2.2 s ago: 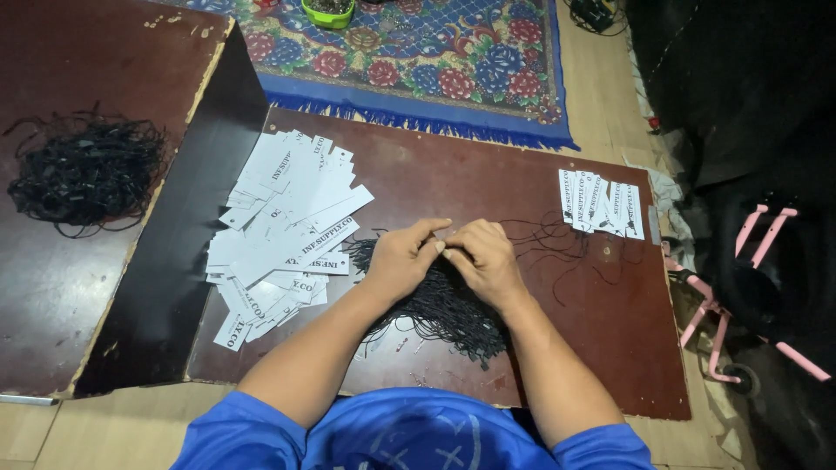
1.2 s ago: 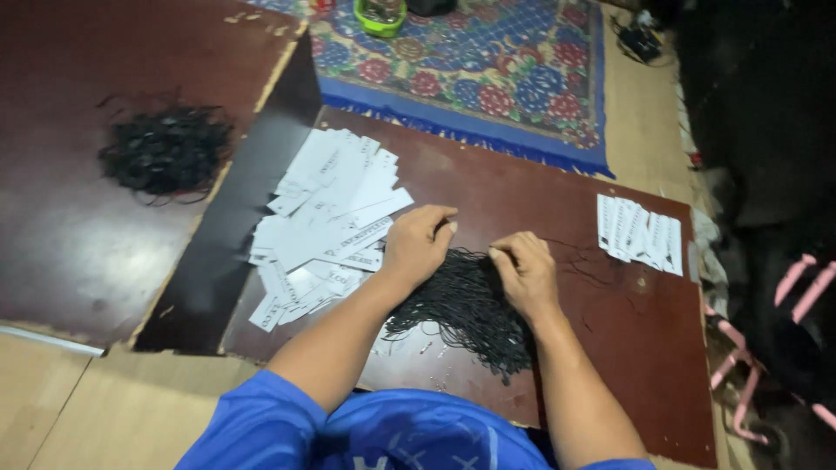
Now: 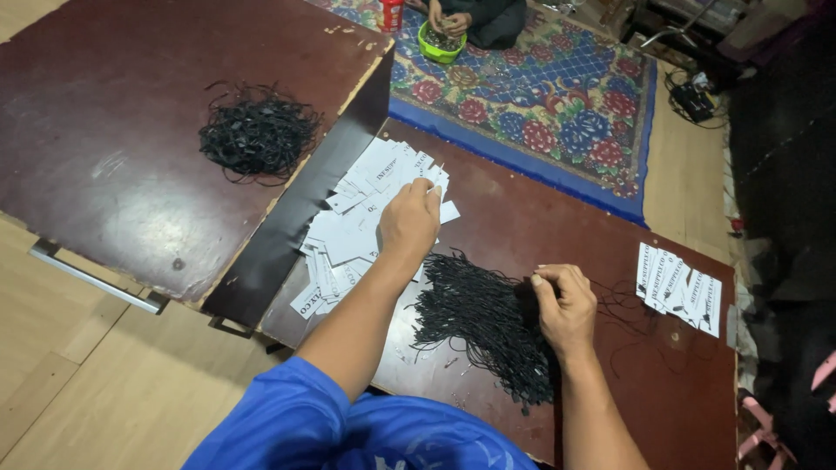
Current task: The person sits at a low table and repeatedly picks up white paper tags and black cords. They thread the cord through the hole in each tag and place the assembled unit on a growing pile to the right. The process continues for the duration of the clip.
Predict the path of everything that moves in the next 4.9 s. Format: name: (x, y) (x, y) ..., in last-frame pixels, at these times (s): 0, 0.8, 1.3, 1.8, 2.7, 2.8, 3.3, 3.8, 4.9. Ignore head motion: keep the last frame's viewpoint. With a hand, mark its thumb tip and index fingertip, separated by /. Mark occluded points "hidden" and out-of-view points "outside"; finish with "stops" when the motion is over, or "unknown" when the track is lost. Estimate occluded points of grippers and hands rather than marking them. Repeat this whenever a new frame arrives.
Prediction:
white paper tag: (426, 191) (512, 266) (513, 260) (511, 279) (501, 303) (499, 302) (499, 303) (561, 238) (613, 237)
thin black cord: (526, 277) (535, 283) (532, 282) (534, 270) (525, 278) (525, 277) (525, 278) (528, 256) (557, 277)
left hand: (433, 191)/(429, 191) (507, 269)/(515, 246) (509, 258)/(519, 234) (525, 265)/(533, 249) (515, 276)/(516, 281) (516, 274)/(514, 281) (512, 272)/(511, 282) (492, 243)/(493, 246) (516, 280)/(516, 279)
right hand: (536, 275)/(535, 277) (539, 274)/(536, 279) (535, 279)/(534, 282) (542, 270)/(541, 273) (524, 281)/(526, 287) (523, 280)/(526, 287) (527, 282)/(527, 275) (567, 270)/(567, 271) (601, 269)/(603, 267)

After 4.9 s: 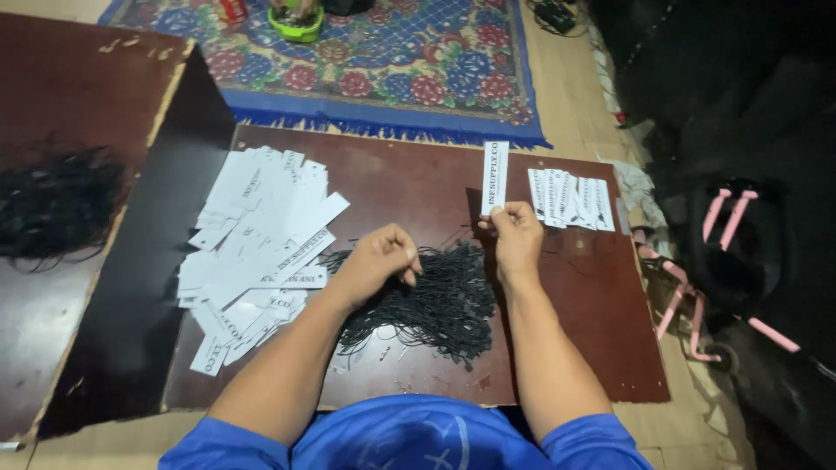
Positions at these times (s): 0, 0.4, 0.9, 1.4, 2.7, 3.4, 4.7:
white paper tag: (495, 178) (559, 175) (567, 195) hidden hidden hidden hidden
thin black cord: (460, 232) (512, 229) (515, 227) hidden hidden hidden hidden
left hand: (415, 254)/(416, 253) (437, 291)/(460, 272) (376, 224)/(380, 215) (376, 226)/(380, 217) (409, 253)/(411, 238) (420, 261)/(416, 254) (370, 219)/(365, 225)
right hand: (494, 211)/(496, 209) (564, 209)/(565, 203) (565, 209)/(573, 205) (489, 224)/(485, 217) (439, 249)/(442, 245) (429, 250)/(427, 250) (464, 229)/(464, 229)

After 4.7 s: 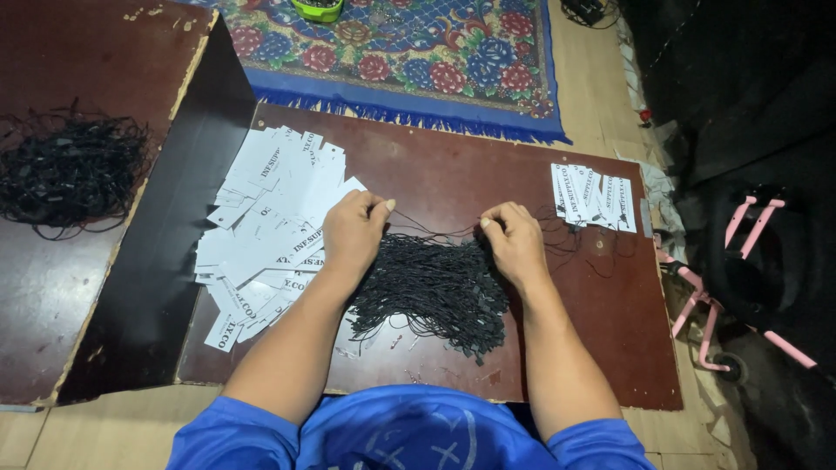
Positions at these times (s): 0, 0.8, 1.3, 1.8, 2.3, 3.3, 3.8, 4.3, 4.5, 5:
white paper tag: (332, 201) (332, 201) (332, 201) (334, 199) (320, 180) (407, 219) (438, 237) (427, 270) stops
left hand: (389, 205)/(383, 211) (440, 241)/(427, 257) (408, 214)/(398, 221) (321, 210)/(313, 203) (302, 190)/(311, 177) (398, 209)/(408, 201) (434, 248)/(449, 226) (434, 233)/(440, 233) stops
right hand: (484, 222)/(484, 221) (436, 247)/(437, 249) (450, 232)/(447, 234) (450, 233)/(449, 234) (450, 236)/(449, 239) (448, 234)/(446, 238) (453, 229)/(452, 236) (442, 238)/(445, 247) stops

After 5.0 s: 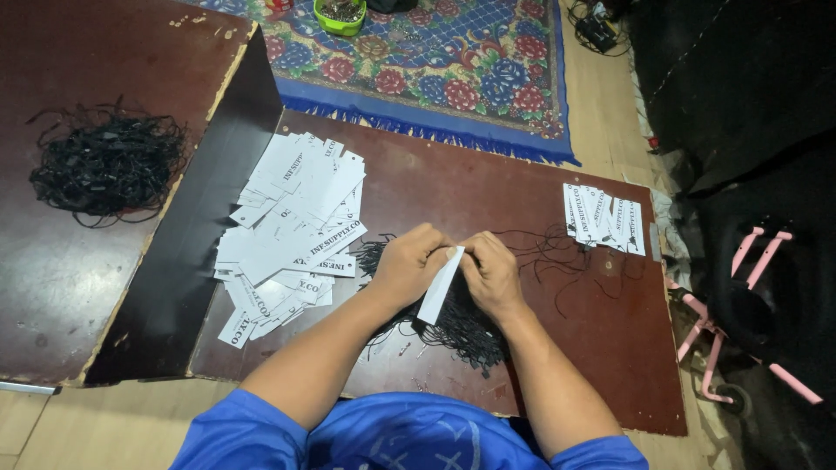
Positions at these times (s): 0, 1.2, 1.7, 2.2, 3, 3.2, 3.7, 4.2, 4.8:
white paper tag: (441, 285) (493, 216) (515, 198) (549, 194) (615, 205) (603, 208) hidden hidden hidden
thin black cord: (460, 245) (444, 219) (442, 223) (495, 235) (546, 237) (545, 238) hidden hidden hidden
left hand: (450, 249)/(452, 249) (395, 206)/(398, 209) (387, 202)/(384, 205) (459, 286)/(475, 276) (441, 264)/(472, 248) (422, 240)/(448, 223) (409, 223)/(413, 211) (426, 237)/(430, 227) (429, 243)/(431, 233)
right hand: (457, 249)/(458, 255) (484, 236)/(485, 236) (499, 228)/(500, 230) (521, 220)/(526, 219) (601, 234)/(599, 234) (604, 233)/(603, 230) (528, 230)/(525, 224) (461, 254)/(465, 250) (461, 258)/(466, 252)

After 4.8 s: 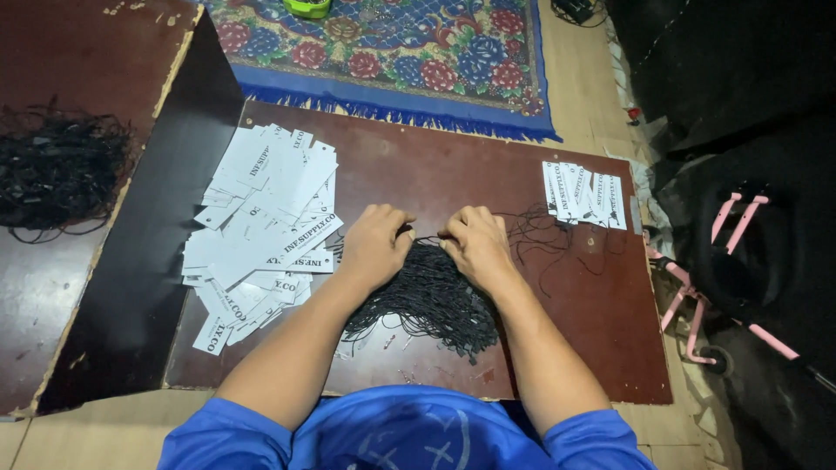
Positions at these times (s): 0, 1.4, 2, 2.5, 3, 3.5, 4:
thin black cord: (427, 238) (439, 208) (436, 236) (434, 247) (433, 237) stops
left hand: (410, 233)/(412, 223) (380, 213)/(371, 217) (411, 229)/(418, 212) (429, 243)/(443, 214) (383, 206)/(388, 190) (310, 203)/(290, 195) (301, 182)/(292, 187)
right hand: (444, 246)/(449, 240) (497, 210)/(492, 206) (465, 230)/(458, 223) (427, 249)/(432, 252) (454, 225)/(452, 227) (448, 232)/(448, 234) (447, 232)/(448, 237)

